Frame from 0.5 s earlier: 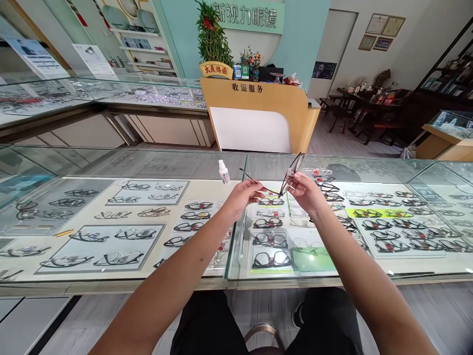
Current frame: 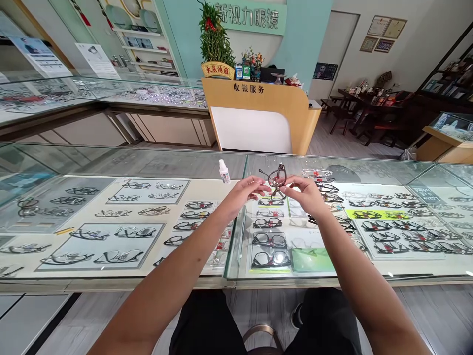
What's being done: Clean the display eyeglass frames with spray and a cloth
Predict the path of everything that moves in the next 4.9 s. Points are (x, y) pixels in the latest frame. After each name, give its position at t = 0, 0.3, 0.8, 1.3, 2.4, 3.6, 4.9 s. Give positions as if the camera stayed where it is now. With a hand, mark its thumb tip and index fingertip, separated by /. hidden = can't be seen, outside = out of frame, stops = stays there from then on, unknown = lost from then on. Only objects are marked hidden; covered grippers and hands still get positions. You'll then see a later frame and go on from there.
dark round-rimmed eyeglasses: (278, 181) (270, 187) (267, 184) (289, 181) (273, 189) (285, 178) (288, 177)
small white spray bottle: (224, 173) (224, 173) (224, 173) (222, 170) (253, 185) (243, 173) (213, 171)
left hand: (263, 179)/(263, 186) (257, 174)/(266, 176) (243, 164)/(249, 164) (232, 173)/(222, 167) (256, 174)/(256, 190) (247, 170)/(247, 182) (250, 196)/(247, 193)
right hand: (280, 189)/(281, 189) (275, 197)/(276, 197) (276, 196)/(279, 198) (288, 185)/(295, 187) (276, 190)/(277, 194) (289, 178)/(291, 183) (291, 176)/(294, 182)

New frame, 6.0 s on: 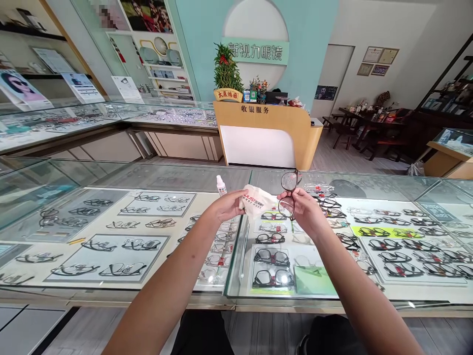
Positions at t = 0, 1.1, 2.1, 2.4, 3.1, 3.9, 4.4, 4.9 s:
dark round-rimmed eyeglasses: (288, 193) (277, 204) (271, 209) (268, 211) (268, 212) (269, 210) (271, 210) (276, 203)
cream cleaning cloth: (258, 202) (269, 194) (268, 198) (265, 199) (265, 201) (268, 201) (268, 198) (261, 195)
left hand: (251, 192)/(253, 193) (261, 187)/(267, 193) (272, 202)/(268, 203) (270, 197)/(271, 196) (268, 197)/(273, 194) (272, 198)/(271, 200) (273, 203)/(275, 192) (260, 189)/(264, 189)
right hand: (292, 192)/(294, 198) (278, 202)/(279, 207) (272, 208)/(270, 213) (268, 212)/(262, 211) (267, 212)/(262, 215) (269, 211)/(263, 214) (271, 210)/(267, 214) (280, 202)/(281, 208)

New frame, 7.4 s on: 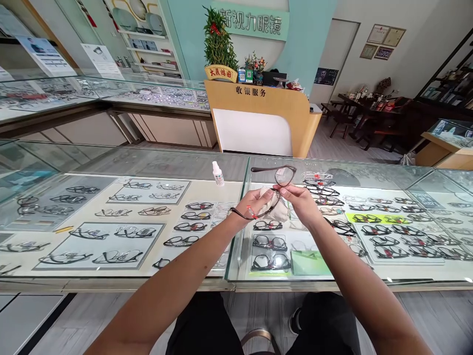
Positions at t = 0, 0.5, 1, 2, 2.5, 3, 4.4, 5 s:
dark round-rimmed eyeglasses: (277, 187) (275, 189) (276, 189) (278, 188) (294, 178) (282, 189) stops
cream cleaning cloth: (272, 205) (274, 207) (274, 205) (274, 207) (261, 194) (254, 205) (276, 207) (275, 208)
left hand: (275, 191)/(275, 200) (281, 198)/(277, 199) (282, 204)/(280, 197) (280, 197)/(276, 197) (264, 179)/(263, 186) (263, 183)/(263, 194) (278, 189)/(282, 194) (285, 197)/(285, 195)
right hand: (280, 191)/(274, 189) (278, 191)/(273, 194) (280, 189)/(275, 192) (280, 190)/(278, 192) (294, 181)/(290, 179) (293, 187)/(281, 184) (280, 191)/(276, 193) (283, 188)/(278, 189)

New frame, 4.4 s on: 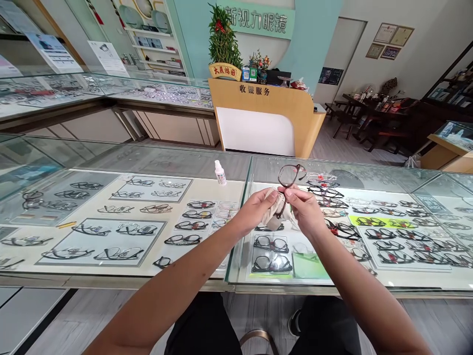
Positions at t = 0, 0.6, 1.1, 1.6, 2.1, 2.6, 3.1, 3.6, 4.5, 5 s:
cream cleaning cloth: (279, 209) (278, 210) (276, 209) (278, 205) (280, 203) (275, 203) (274, 202) (273, 205) (261, 199) (261, 190)
left hand: (282, 190)/(286, 195) (289, 199)/(288, 196) (283, 194)/(287, 197) (289, 206)/(289, 196) (288, 204)/(289, 197) (282, 194)/(285, 197) (285, 196)/(285, 194) (285, 202)/(283, 200) (266, 179)/(271, 188) (262, 178)/(261, 179)
right hand: (284, 192)/(280, 194) (287, 190)/(282, 190) (286, 192)/(280, 194) (288, 190)/(283, 190) (290, 188)/(283, 190) (287, 190)/(281, 191) (284, 192)/(279, 195) (290, 193)/(277, 189) (300, 186)/(292, 182) (283, 193)/(283, 196)

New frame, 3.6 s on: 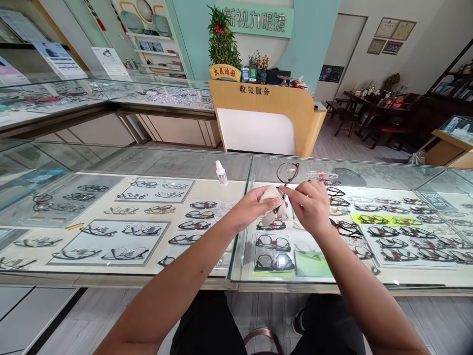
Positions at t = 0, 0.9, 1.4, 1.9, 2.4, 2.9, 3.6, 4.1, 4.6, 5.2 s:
dark round-rimmed eyeglasses: (284, 184) (289, 183) (280, 191) (276, 199) (274, 206) (274, 202) (274, 202) (272, 202) (286, 186) (298, 176)
cream cleaning cloth: (273, 203) (260, 197) (262, 189) (268, 192) (268, 195) (272, 191) (272, 193) (267, 194) (258, 180) (261, 184)
left hand: (284, 200)/(283, 199) (266, 178)/(271, 187) (261, 177)/(261, 178) (276, 191)/(275, 192) (280, 198)/(273, 196) (273, 187)/(272, 187) (273, 186)/(271, 188) (270, 182)/(268, 191) (259, 177)/(255, 170) (269, 190)/(265, 184)
right hand: (290, 192)/(277, 188) (299, 184)/(291, 180) (282, 191)/(283, 195) (276, 199)/(276, 203) (275, 207)/(279, 212) (277, 202)/(278, 206) (277, 199)/(280, 205) (275, 200)/(275, 204) (291, 184)/(287, 189) (304, 173)/(299, 178)

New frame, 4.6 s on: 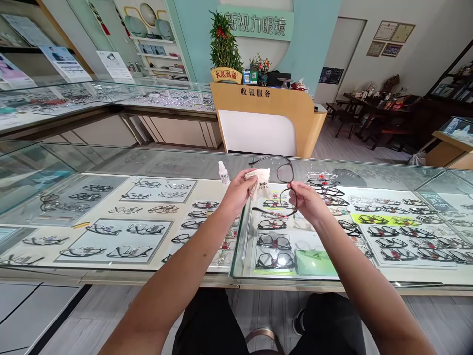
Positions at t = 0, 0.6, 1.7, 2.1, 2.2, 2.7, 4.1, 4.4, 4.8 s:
dark round-rimmed eyeglasses: (286, 185) (298, 176) (274, 175) (282, 193) (283, 195) (276, 189) hidden hidden hidden
left hand: (261, 176)/(256, 170) (270, 189)/(267, 184) (279, 201)/(277, 204) (291, 227)/(285, 227) (293, 233)/(287, 231) (261, 180)/(260, 179) unknown
right hand: (291, 183)/(288, 189) (304, 173)/(299, 177) (314, 173)/(308, 172) (294, 183)/(282, 180) (293, 183)/(281, 182) (304, 184)/(290, 178) unknown

